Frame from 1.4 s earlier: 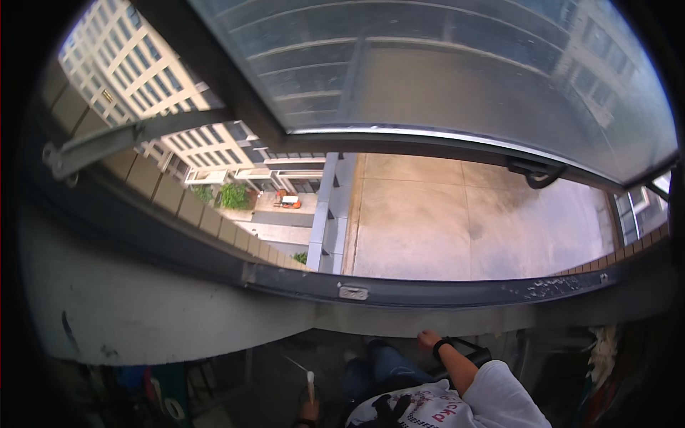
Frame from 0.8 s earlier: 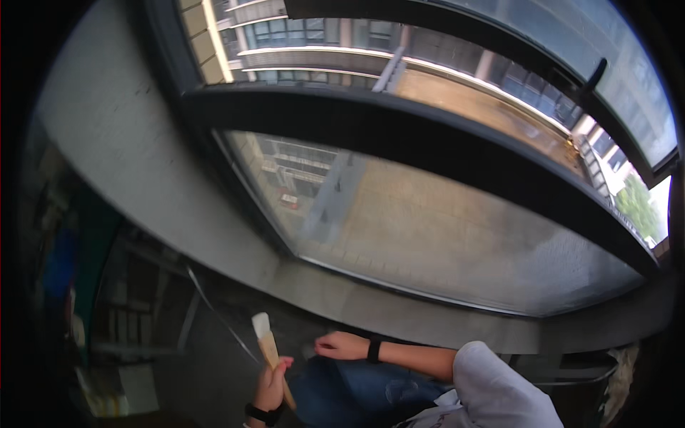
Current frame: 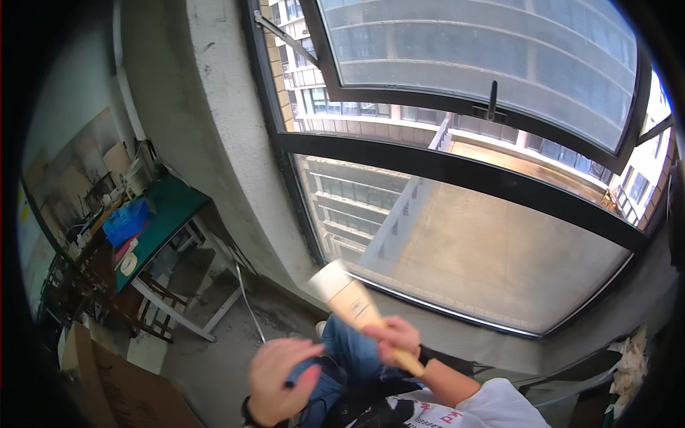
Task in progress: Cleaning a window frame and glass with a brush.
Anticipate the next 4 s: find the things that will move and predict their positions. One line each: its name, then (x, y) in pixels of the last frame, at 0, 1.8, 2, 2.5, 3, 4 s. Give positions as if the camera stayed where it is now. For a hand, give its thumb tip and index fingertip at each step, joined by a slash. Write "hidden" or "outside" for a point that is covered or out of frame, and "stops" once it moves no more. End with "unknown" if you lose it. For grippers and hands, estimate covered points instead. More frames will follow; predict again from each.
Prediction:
wooden-handled flat brush: (365, 316) (324, 225) (313, 220) (304, 187) (314, 194) (323, 196)
left hand: (322, 370)/(313, 348) outside/(456, 401) (358, 342)/(354, 332) (336, 372)/(332, 371) (324, 371)/(323, 371) (322, 370)/(323, 370)
right hand: (373, 337)/(364, 327) (321, 222)/(319, 223) (314, 223)/(310, 216) (304, 194)/(306, 188) (315, 203)/(315, 198) (317, 206)/(321, 201)

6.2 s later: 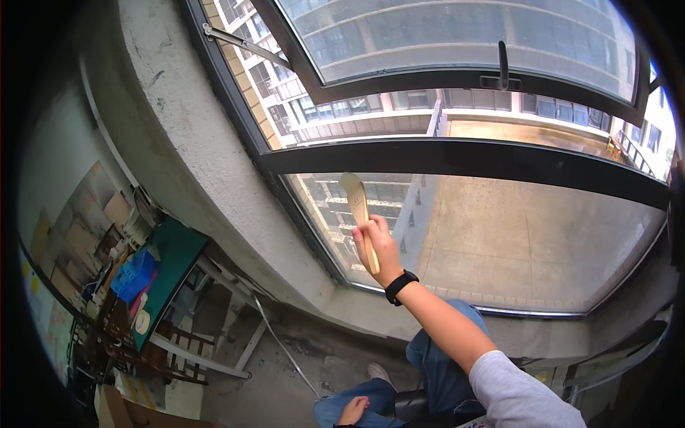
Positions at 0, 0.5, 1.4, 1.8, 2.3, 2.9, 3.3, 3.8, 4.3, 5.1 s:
wooden-handled flat brush: (362, 219) (364, 221) (381, 219) (380, 222) (385, 221) (352, 270) (355, 262) (360, 252) (390, 233) (441, 380)
left hand: (365, 397)/(367, 396) (363, 398)/(368, 397) (363, 398)/(368, 396) (363, 397)/(368, 396) (363, 398)/(368, 397) (387, 329)/(373, 309) (417, 311)/(404, 304) unknown
right hand: (355, 227)/(362, 227) (354, 237)/(361, 233) (373, 222)/(379, 220) (365, 229)/(372, 221) (370, 223)/(377, 225) (340, 260)/(349, 263) (342, 254)/(352, 261) (349, 246)/(356, 247) (386, 239)/(387, 238) (392, 410)/(377, 401)

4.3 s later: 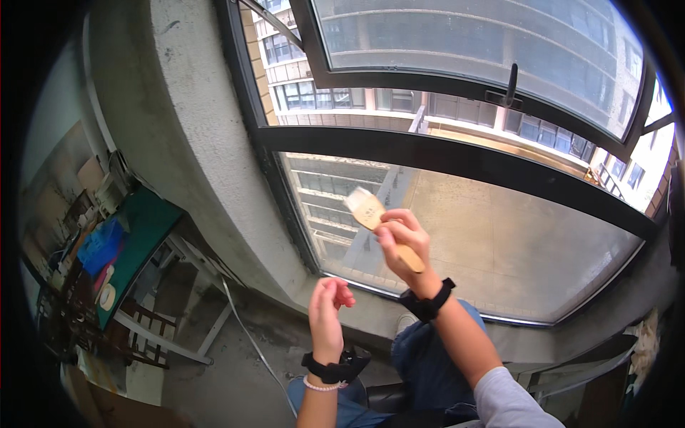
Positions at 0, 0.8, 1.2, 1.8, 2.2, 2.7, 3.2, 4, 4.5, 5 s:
wooden-handled flat brush: (382, 227) (431, 372) (476, 297) (445, 265) (469, 251) (489, 249) (506, 260) (520, 255) (518, 258) (521, 263)
left hand: (330, 281)/(343, 283) (367, 309)/(370, 309) (420, 317)/(416, 323) (475, 348)/(464, 341) (488, 339)/(482, 332) (489, 349)/(472, 340) (480, 348)/(480, 349) (482, 306)/(479, 290) (486, 307)/(480, 295) (506, 382)/(521, 399)
right hand: (377, 232)/(378, 232) (384, 404)/(371, 395) (502, 269)/(471, 275) (445, 288)/(447, 280) (468, 277)/(468, 268) (491, 275)/(491, 264) (507, 280)/(503, 273) (522, 280)/(520, 271) (522, 282)/(518, 272) (526, 274)/(524, 267)

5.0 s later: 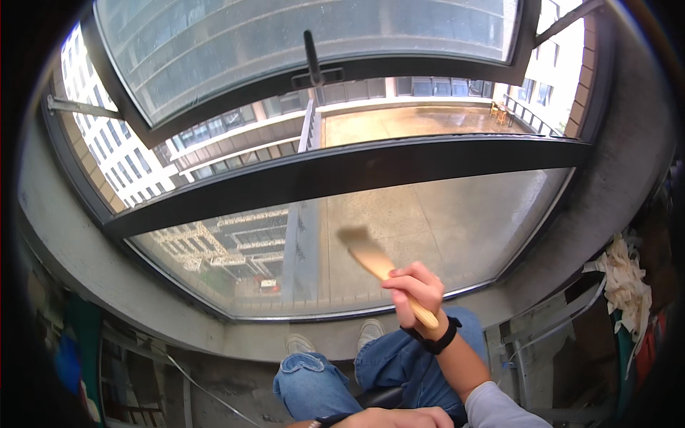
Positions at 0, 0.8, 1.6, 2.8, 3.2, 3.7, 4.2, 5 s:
wooden-handled flat brush: (384, 273) (391, 276) (408, 264) (412, 257) (426, 253) (416, 256) (407, 273) (411, 266)
left hand: outside outside outside (363, 380)/(324, 366) outside outside outside outside
right hand: (398, 283)/(389, 277) (403, 278)/(394, 273) (424, 276)/(416, 269) (431, 281)/(423, 272) (440, 282)/(434, 274) (430, 279)/(424, 271) stops

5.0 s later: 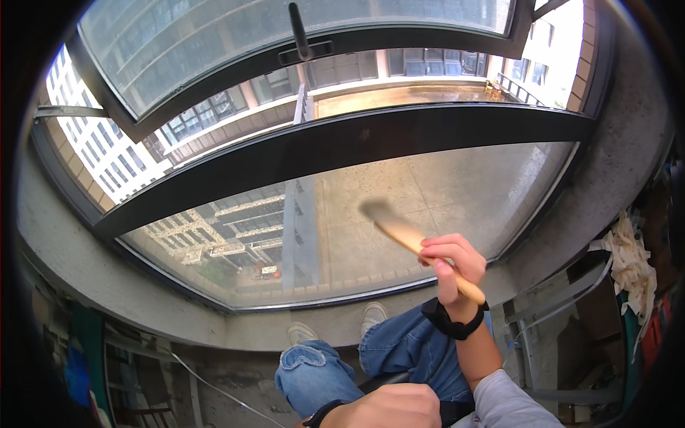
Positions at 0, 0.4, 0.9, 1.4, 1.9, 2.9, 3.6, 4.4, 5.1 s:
wooden-handled flat brush: (418, 246) (423, 236) (420, 240) (415, 245) (400, 263) (413, 255) (440, 235) (426, 259) (448, 232)
left hand: outside (346, 380)/(321, 370) (348, 376)/(323, 367) (346, 377)/(324, 369) (343, 379)/(322, 369) (333, 381)/(314, 370) outside outside outside
right hand: (440, 257)/(430, 249) (445, 258)/(435, 248) (443, 257)/(432, 247) (438, 258)/(426, 249) (420, 271)/(410, 267) (433, 272)/(426, 273) (456, 254)/(447, 251) (442, 261)/(433, 261) (466, 257)/(463, 245)

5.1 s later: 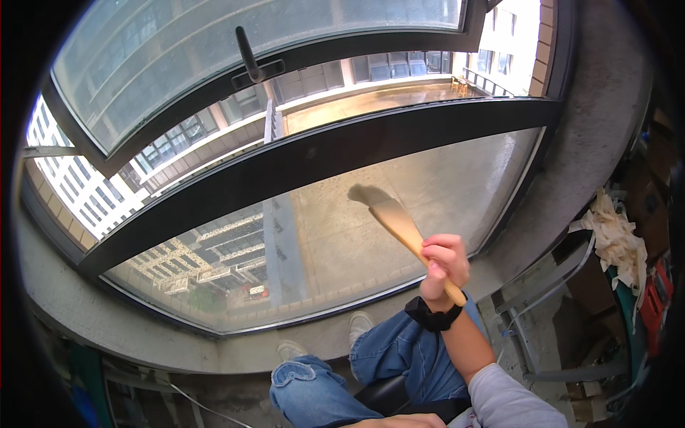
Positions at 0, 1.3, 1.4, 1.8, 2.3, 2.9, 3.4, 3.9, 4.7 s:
wooden-handled flat brush: (409, 238) (429, 268) (437, 269) (455, 239) (486, 227) (495, 226) (521, 206) (530, 200) (519, 246)
left hand: outside (378, 364)/(381, 396) (377, 364)/(379, 397) (384, 368)/(381, 396) (393, 368)/(396, 388) (396, 365)/(401, 383) (400, 360)/(408, 376) (405, 360)/(413, 375) (410, 369)/(416, 385)
right hand: (430, 260)/(425, 249) (452, 287)/(444, 272) (458, 286)/(449, 270) (467, 259)/(463, 250) (491, 231)/(492, 226) (505, 228)/(503, 227) (528, 210)/(524, 202) (539, 204)/(533, 197) (518, 236)/(515, 232)

